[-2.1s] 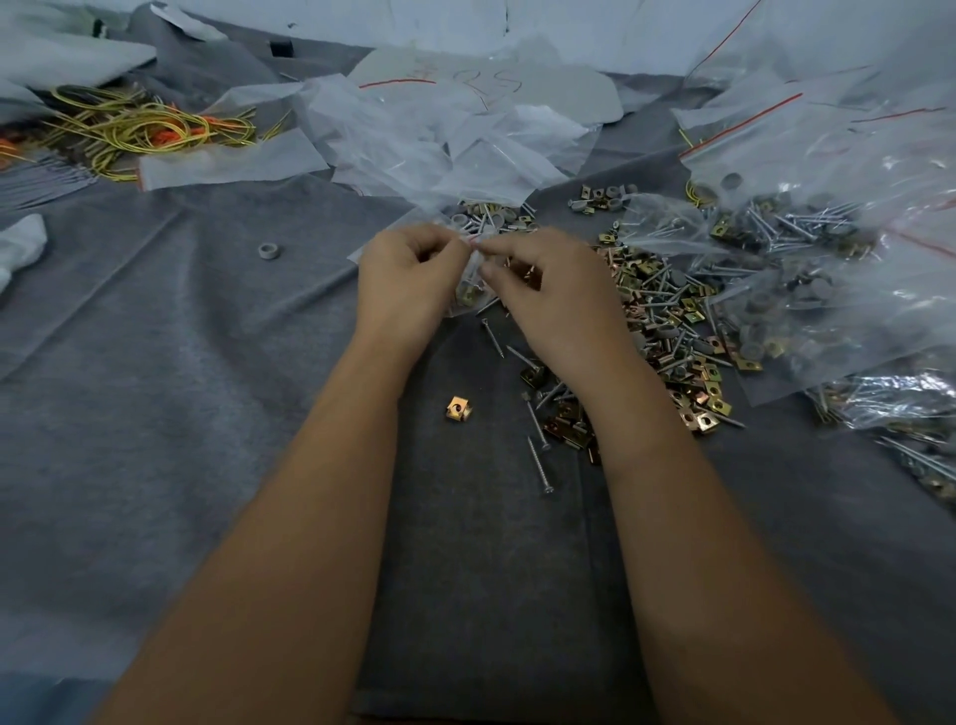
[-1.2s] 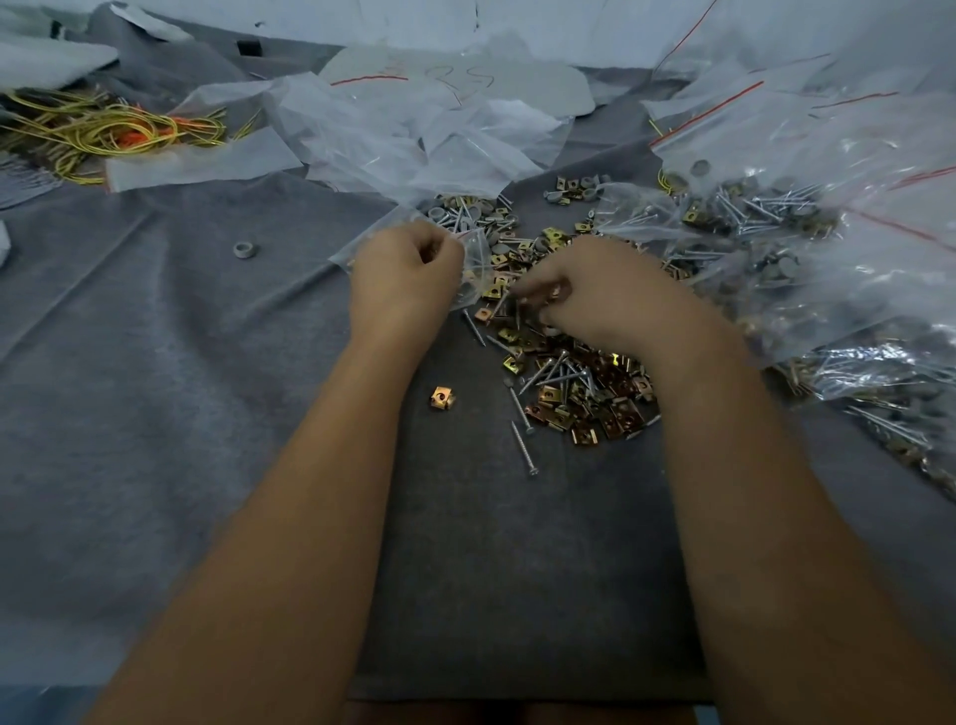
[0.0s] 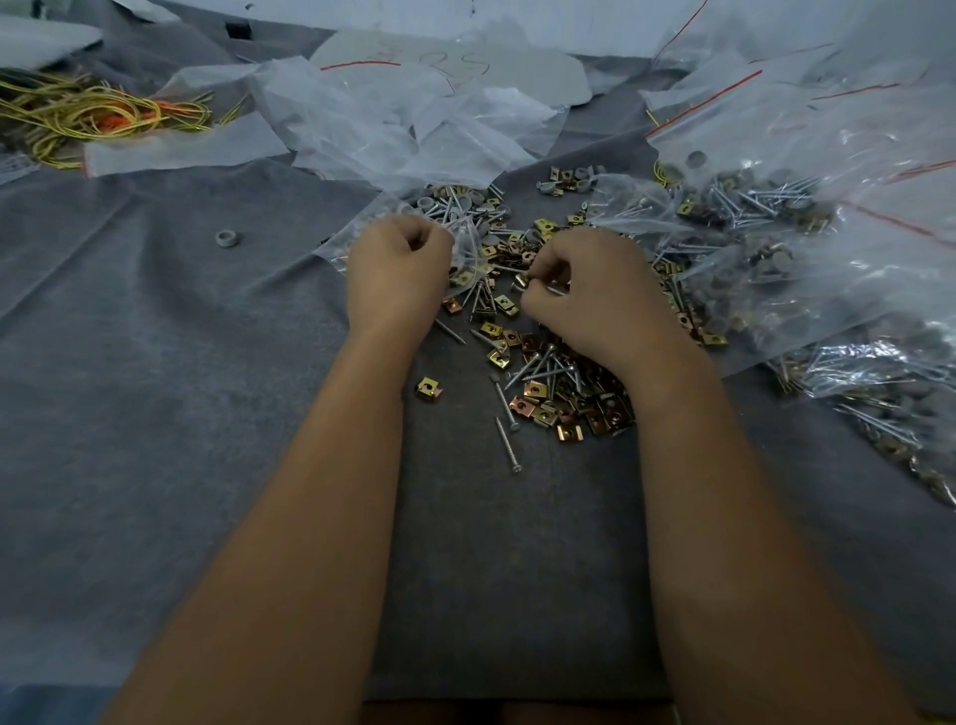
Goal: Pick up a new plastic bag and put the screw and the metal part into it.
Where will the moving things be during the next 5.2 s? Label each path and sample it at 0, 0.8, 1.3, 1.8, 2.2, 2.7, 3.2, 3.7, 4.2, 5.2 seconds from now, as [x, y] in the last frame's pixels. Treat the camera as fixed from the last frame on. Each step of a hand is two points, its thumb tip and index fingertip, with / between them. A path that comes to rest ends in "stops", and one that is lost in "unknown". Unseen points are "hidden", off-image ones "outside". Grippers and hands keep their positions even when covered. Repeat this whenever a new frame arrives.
clear zip bag of hardware: [460, 251] [469, 256] stops
left hand: [434, 235]/[437, 253] [446, 233]/[454, 248] [447, 232]/[450, 253] [453, 237]/[466, 253] [458, 237]/[469, 256] [447, 234]/[459, 253] [448, 235]/[458, 254] [450, 236]/[456, 253] [445, 235]/[456, 252] [443, 227]/[452, 247]
right hand: [529, 279]/[529, 278] [486, 316]/[483, 309] [514, 273]/[487, 270] [506, 323]/[490, 309] [508, 247]/[506, 239] [526, 315]/[504, 303] [511, 325]/[505, 309] [512, 255]/[496, 248] [522, 273]/[515, 293] [518, 251]/[491, 242]

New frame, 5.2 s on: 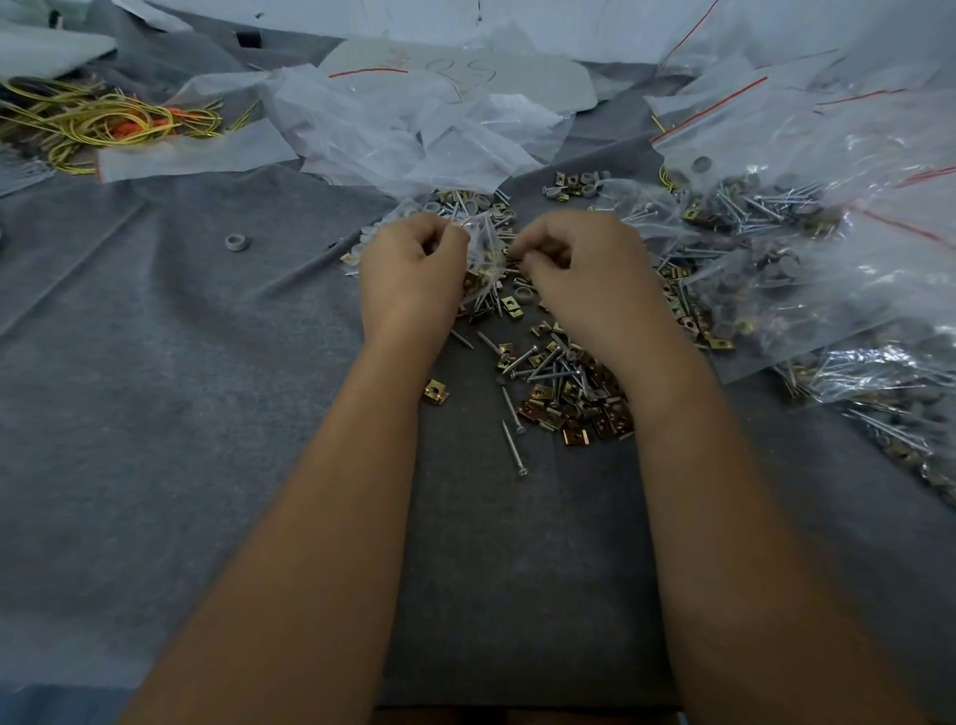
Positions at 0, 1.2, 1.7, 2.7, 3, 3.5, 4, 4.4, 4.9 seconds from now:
clear zip bag of hardware: [480, 259] [470, 254] [493, 259] [474, 247] [476, 248] [472, 257] [405, 226] [413, 226] [377, 222]
small bunch of gray washers and brass clips: [575, 185] [575, 185] [575, 185] [575, 185] [575, 185] [575, 185] [575, 185] [528, 192] [473, 199]
left hand: [450, 231]/[458, 251] [459, 225]/[472, 240] [485, 231]/[485, 237] [452, 218]/[462, 225] [454, 219]/[463, 227] [463, 225]/[472, 234] [377, 193]/[391, 208] [382, 203]/[396, 206] [335, 203]/[353, 201]
right hand: [524, 255]/[497, 246] [527, 282]/[514, 277] [534, 235]/[530, 232] [594, 278]/[570, 236] [593, 246]/[606, 216] [486, 260]/[483, 252] [542, 220]/[529, 203] [551, 149]/[584, 134] [472, 189]/[462, 190]

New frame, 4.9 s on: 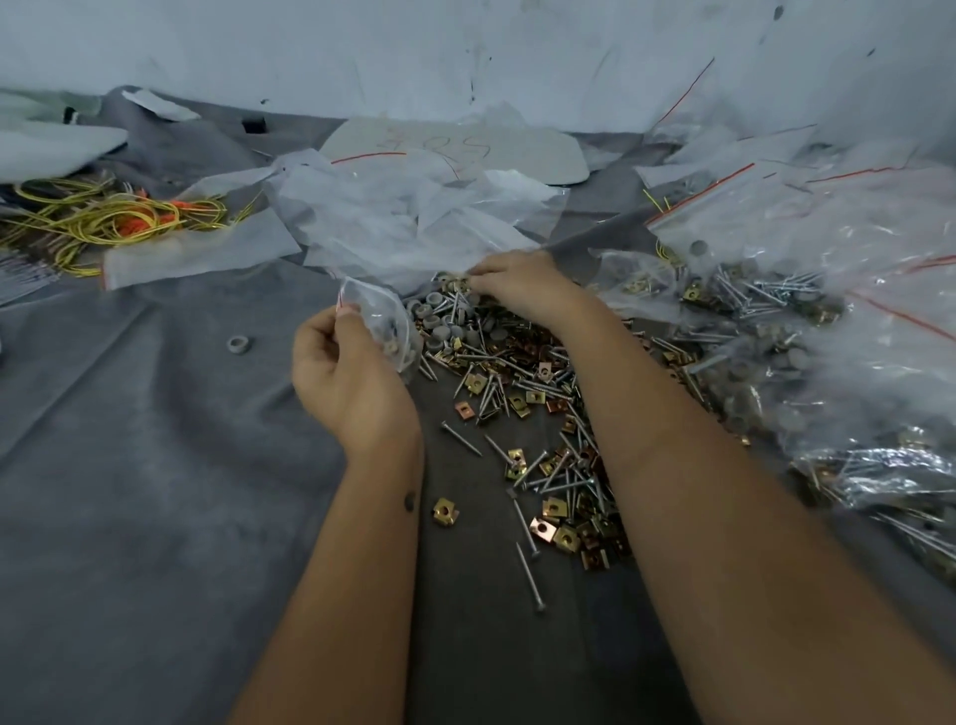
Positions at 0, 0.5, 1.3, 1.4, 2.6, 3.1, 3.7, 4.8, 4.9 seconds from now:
clear zip bag of hardware: [381, 329] [434, 341] [469, 340] [465, 345] [469, 347] [483, 354] stops
left hand: [339, 314]/[356, 312] [404, 311]/[418, 328] [455, 315]/[472, 326] [447, 307]/[462, 320] [429, 330]/[452, 304] [465, 326]/[478, 310] [456, 315]/[479, 307] [454, 318]/[479, 333] [454, 318]/[478, 336]
right hand: [473, 279]/[463, 277] [517, 346]/[495, 324] [478, 347]/[473, 330] [516, 321]/[500, 307] [504, 331]/[484, 313] [547, 359]/[536, 345] [497, 337]/[489, 319] [521, 339]/[511, 350] [517, 359]/[527, 381]

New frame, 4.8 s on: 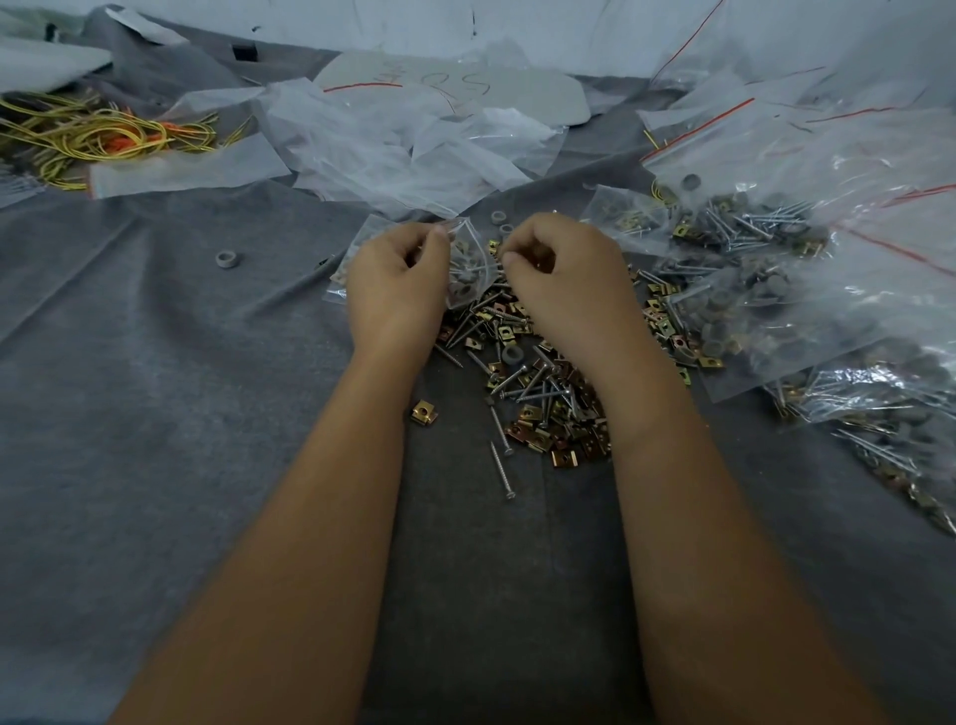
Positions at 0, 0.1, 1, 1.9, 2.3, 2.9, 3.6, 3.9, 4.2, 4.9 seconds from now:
clear zip bag of hardware: [463, 268] [462, 268] [464, 269] [477, 249] [480, 254] [504, 260] [496, 264] stops
left hand: [439, 229]/[465, 246] [439, 229]/[463, 250] [443, 228]/[465, 250] [442, 205]/[466, 173] [417, 186]/[440, 203] [453, 192]/[469, 219] [451, 203]/[459, 209] [433, 202]/[441, 205] [442, 200]/[448, 203] [442, 203]/[451, 211]
right hand: [505, 251]/[495, 262] [500, 272]/[509, 294] [483, 252]/[476, 243] [504, 236]/[537, 153] [531, 206]/[525, 199] [556, 195]/[558, 206] [535, 213]/[536, 209] [556, 217]/[555, 211] stops

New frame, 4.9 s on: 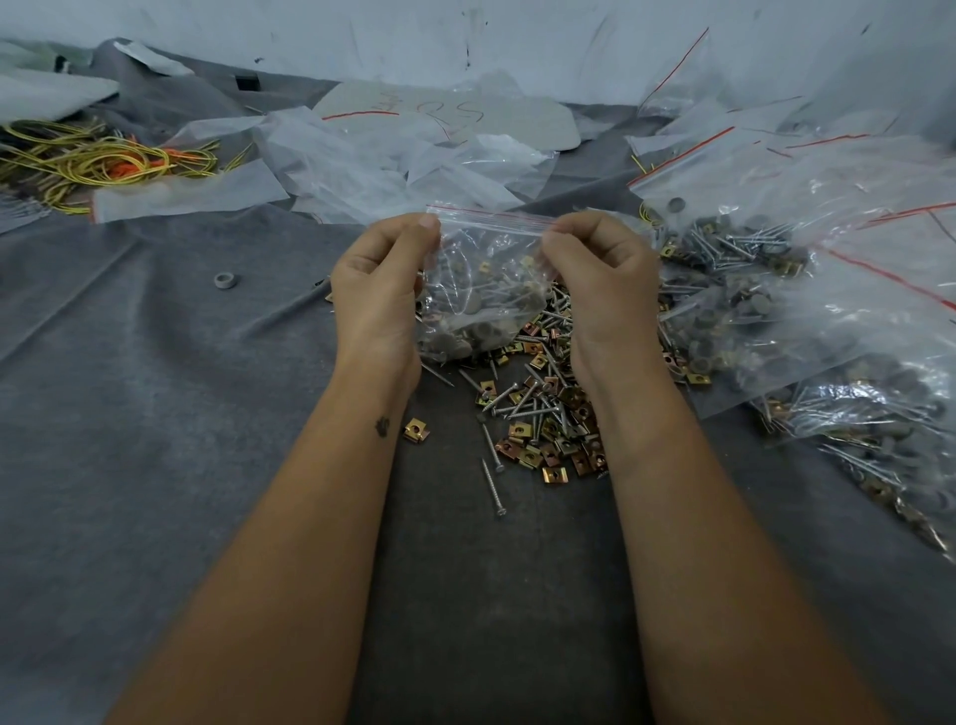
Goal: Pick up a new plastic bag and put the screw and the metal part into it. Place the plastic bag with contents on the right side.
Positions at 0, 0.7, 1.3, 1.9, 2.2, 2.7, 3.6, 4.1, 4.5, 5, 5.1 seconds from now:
clear zip bag of hardware: [480, 284] [483, 292] [485, 299] [495, 307] [496, 311] [502, 315] [624, 176] [670, 221] stops
small folded clear zip bag: hidden hidden hidden hidden hidden hidden hidden hidden hidden [453, 247] [430, 258]
left hand: [434, 227]/[442, 234] [445, 233]/[451, 242] [464, 241]/[469, 244] [491, 260]/[492, 251] [493, 261]/[497, 250] [506, 268]/[510, 261] [484, 272]/[486, 242] [454, 266]/[480, 257] [442, 251]/[440, 216] [403, 209]/[428, 204] [393, 231]/[431, 235]
right hand: [540, 241]/[541, 234] [523, 257]/[523, 251] [527, 258]/[527, 256] [519, 261]/[521, 257] [515, 258]/[518, 258] [521, 254]/[522, 255] [679, 89]/[663, 105] [585, 230]/[595, 202] [499, 279]/[491, 282] [493, 257]/[486, 230] [480, 266]/[475, 232]

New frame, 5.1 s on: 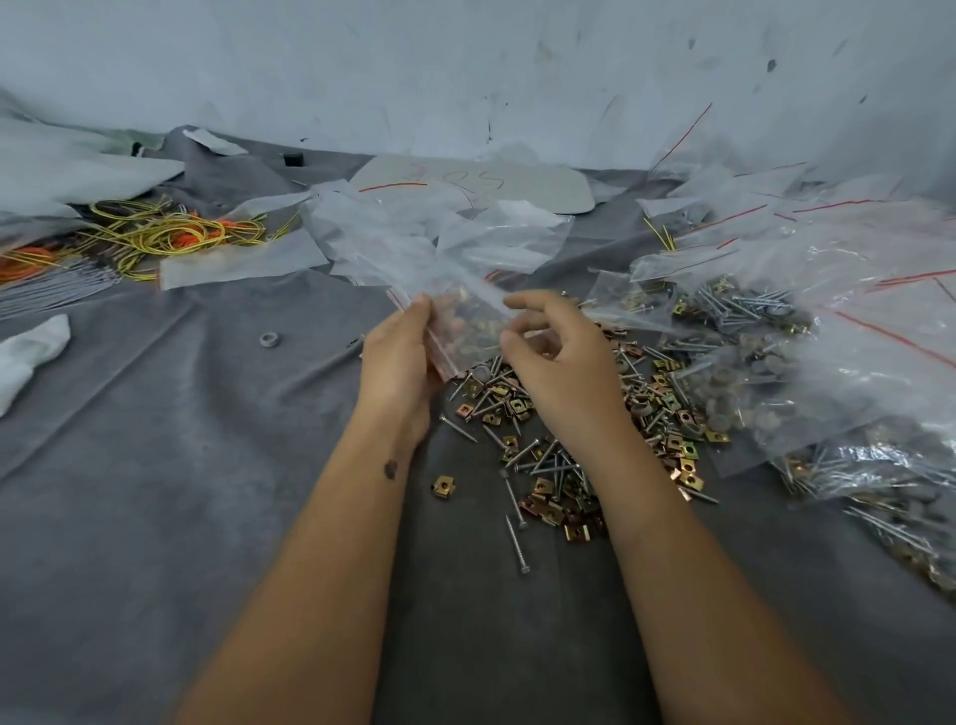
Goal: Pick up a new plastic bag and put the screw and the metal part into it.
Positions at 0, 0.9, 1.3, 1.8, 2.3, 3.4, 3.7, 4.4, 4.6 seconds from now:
small folded clear zip bag: [456, 320] [264, 321] stops
empty clear zip bag: hidden [390, 269] [428, 250] [452, 336] [446, 343] [499, 302] [424, 292] [440, 313] [443, 315]
left hand: [423, 298]/[457, 301] [408, 303]/[404, 280] [402, 240]/[424, 243] [407, 296]/[422, 293] [366, 296]/[377, 295] [466, 315]/[477, 307] [399, 312]/[412, 273] [467, 334]/[471, 353] [465, 338]/[462, 355]
right hand: [503, 331]/[499, 301] [524, 337]/[505, 335] [525, 322]/[510, 308] [494, 345]/[489, 319] [507, 329]/[517, 305] [536, 314]/[531, 311] [505, 400]/[506, 379] [517, 377]/[515, 380] [517, 384]/[510, 375]

